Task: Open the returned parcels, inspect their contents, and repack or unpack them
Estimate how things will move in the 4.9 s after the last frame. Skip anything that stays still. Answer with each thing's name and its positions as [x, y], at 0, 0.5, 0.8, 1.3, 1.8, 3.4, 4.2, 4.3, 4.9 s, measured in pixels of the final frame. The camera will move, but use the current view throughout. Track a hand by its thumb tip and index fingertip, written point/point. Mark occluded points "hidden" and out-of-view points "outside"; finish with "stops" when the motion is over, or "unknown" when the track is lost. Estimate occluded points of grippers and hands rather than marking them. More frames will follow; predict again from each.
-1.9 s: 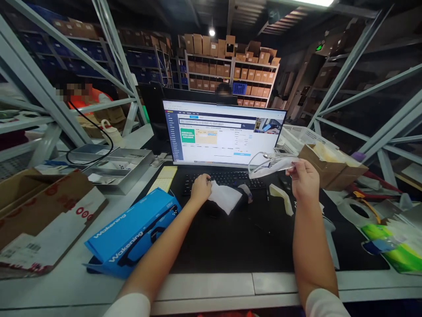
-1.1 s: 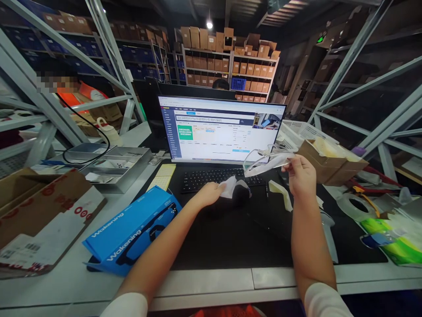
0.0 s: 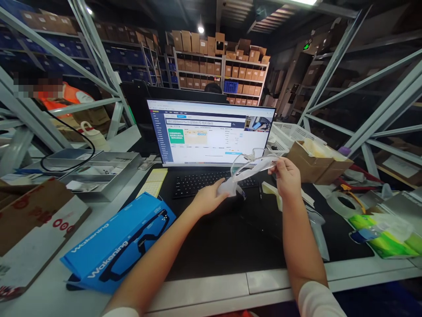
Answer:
clear sports glasses frame: [250, 166] [249, 167] [248, 169] [234, 182] [226, 189] [179, 145] [151, 143] [149, 145] [179, 155]
white wrapping sheet: [228, 188] [220, 184] [221, 181] stops
white protective paper strip: [256, 167] [254, 168] [253, 170] [236, 191] [229, 197] [316, 161] [212, 190] stops
left hand: [227, 192]/[223, 178] [221, 204]/[220, 185] [214, 200]/[217, 178] [228, 199]/[228, 185] [218, 189]/[221, 193] [166, 164]/[177, 160] [140, 160]/[153, 155] [140, 161]/[153, 155] [160, 154]/[175, 162]
right hand: [279, 159]/[273, 161] [277, 160]/[270, 162] [276, 160]/[270, 163] [249, 173]/[246, 177] [242, 182]/[247, 192] [310, 157]/[303, 160] [200, 198]/[205, 201] unknown

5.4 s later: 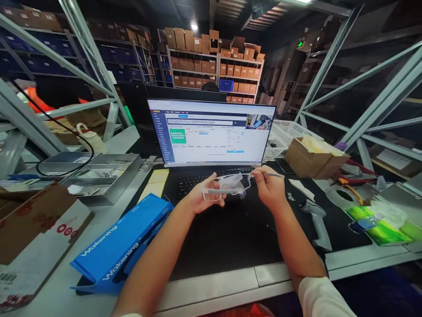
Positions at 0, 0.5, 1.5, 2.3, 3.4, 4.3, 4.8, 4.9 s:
clear sports glasses frame: [229, 186] [244, 191] [226, 167] [206, 230] [215, 235] stops
clear lens insert: [232, 184] [242, 185] [227, 182] [189, 164] [204, 165] [229, 191] [233, 208] [233, 209]
white cleaning cloth: [302, 188] [302, 188] [302, 188] [302, 188] [298, 183] [233, 188] [232, 196] [231, 192]
left hand: [219, 174]/[223, 192] [236, 192]/[234, 173] [226, 185]/[222, 175] [189, 168]/[177, 147] [203, 167]/[198, 156] [230, 199]/[234, 187] [221, 206]/[231, 200] [222, 208]/[230, 202]
right hand: [256, 172]/[251, 177] [268, 168]/[261, 174] [244, 171]/[240, 181] [226, 233]/[224, 229] [292, 175]/[296, 175] [245, 179]/[250, 177] [233, 188]/[237, 190] [235, 183]/[241, 187]

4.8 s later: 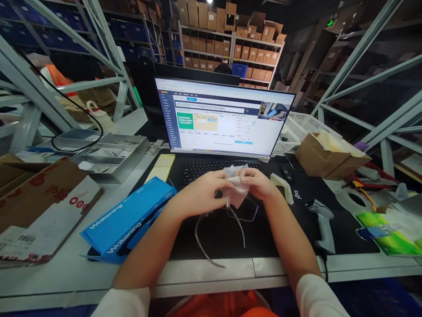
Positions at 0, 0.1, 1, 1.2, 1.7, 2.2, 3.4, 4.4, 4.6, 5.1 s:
clear lens insert: [239, 202] [238, 203] [240, 203] [239, 204] [235, 185] [237, 185] [239, 183] [230, 170] [233, 168] [236, 169]
white cleaning cloth: [237, 188] [236, 184] [238, 192] [239, 193] [245, 193] [242, 197] [247, 192] [238, 176] [234, 179] [235, 178]
left hand: [226, 198]/[237, 193] [226, 200]/[235, 195] [227, 198]/[235, 194] [228, 195]/[236, 192] [227, 186]/[232, 184] [231, 187]/[237, 183] [228, 185]/[234, 179] [222, 172]/[221, 167] [221, 171]/[220, 168] [226, 173]/[225, 169]
right hand: [240, 180]/[244, 183] [243, 176]/[249, 180] [235, 181]/[246, 179] [237, 182]/[237, 176] [239, 175]/[246, 186] [232, 192]/[237, 202] [240, 187]/[247, 199] [244, 165]/[235, 168] [229, 172]/[223, 167] [235, 170]/[229, 164]

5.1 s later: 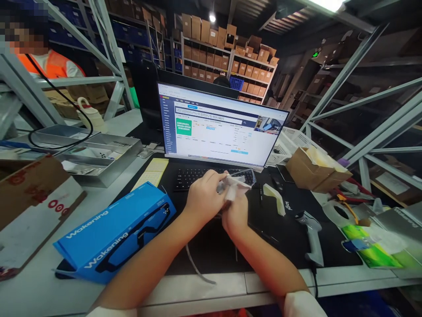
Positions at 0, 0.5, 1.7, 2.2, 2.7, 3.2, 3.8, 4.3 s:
clear lens insert: [237, 179] [236, 179] [229, 186] [240, 205] [222, 184] [226, 183] [223, 184] [227, 182]
white cleaning cloth: [235, 188] [233, 191] [280, 175] [255, 184] [248, 196] [248, 197] [247, 210] [255, 204]
left hand: [227, 183]/[226, 178] [224, 182]/[225, 178] [234, 188]/[237, 178] [239, 195]/[244, 185] [229, 186]/[232, 177] [233, 189]/[235, 179] [235, 193]/[237, 181] [235, 189]/[236, 179]
right hand: [236, 179]/[229, 173] [233, 182]/[227, 179] [302, 163]/[288, 159] [263, 175]/[243, 165] [259, 176]/[258, 188] [243, 196]/[246, 186] [237, 205]/[230, 206] [241, 200]/[233, 201]

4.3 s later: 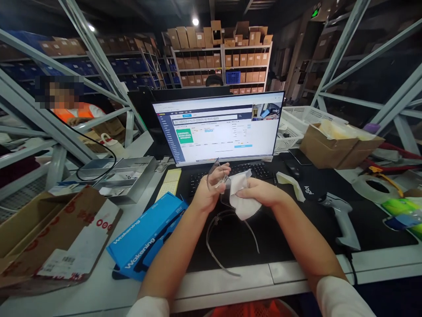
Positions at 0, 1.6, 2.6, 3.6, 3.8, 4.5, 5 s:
clear sports glasses frame: [229, 230] [229, 230] [229, 230] [251, 192] [254, 210] [259, 207] [266, 223]
clear lens insert: [221, 180] [235, 208] [211, 185] [231, 200] [237, 214] [243, 209] [248, 223]
white cleaning cloth: [244, 197] [244, 177] [310, 181] [315, 182] stops
left hand: [227, 186]/[229, 176] [236, 198]/[224, 194] [212, 179]/[199, 173] [216, 197]/[210, 185] [224, 204]/[223, 191] [234, 205]/[235, 189] [239, 222]/[237, 212]
right hand: [236, 195]/[232, 196] [238, 171]/[236, 171] [307, 177]/[316, 177] [232, 198]/[236, 205] [225, 203]/[232, 211] [233, 202]/[239, 211] [235, 206]/[239, 214]

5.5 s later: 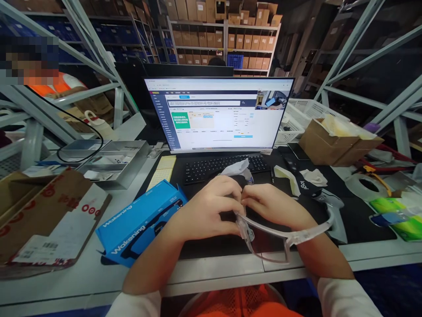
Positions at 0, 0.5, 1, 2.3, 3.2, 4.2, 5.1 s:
clear sports glasses frame: [272, 236] [274, 245] [261, 203] [245, 183] [252, 185] [251, 181] [194, 165]
clear lens insert: [253, 233] [256, 245] [246, 201] [247, 183] [253, 184] [249, 180] [195, 169]
left hand: [249, 236]/[245, 219] [253, 256]/[242, 238] [241, 198]/[243, 182] [228, 196]/[220, 160] [236, 206]/[230, 180] [241, 183]/[242, 174] [208, 169]/[211, 150]
right hand: [244, 200]/[244, 208] [243, 209]/[245, 218] [248, 188]/[244, 189] [266, 176]/[262, 177] [260, 181]/[254, 180] [274, 177]/[269, 174] unknown

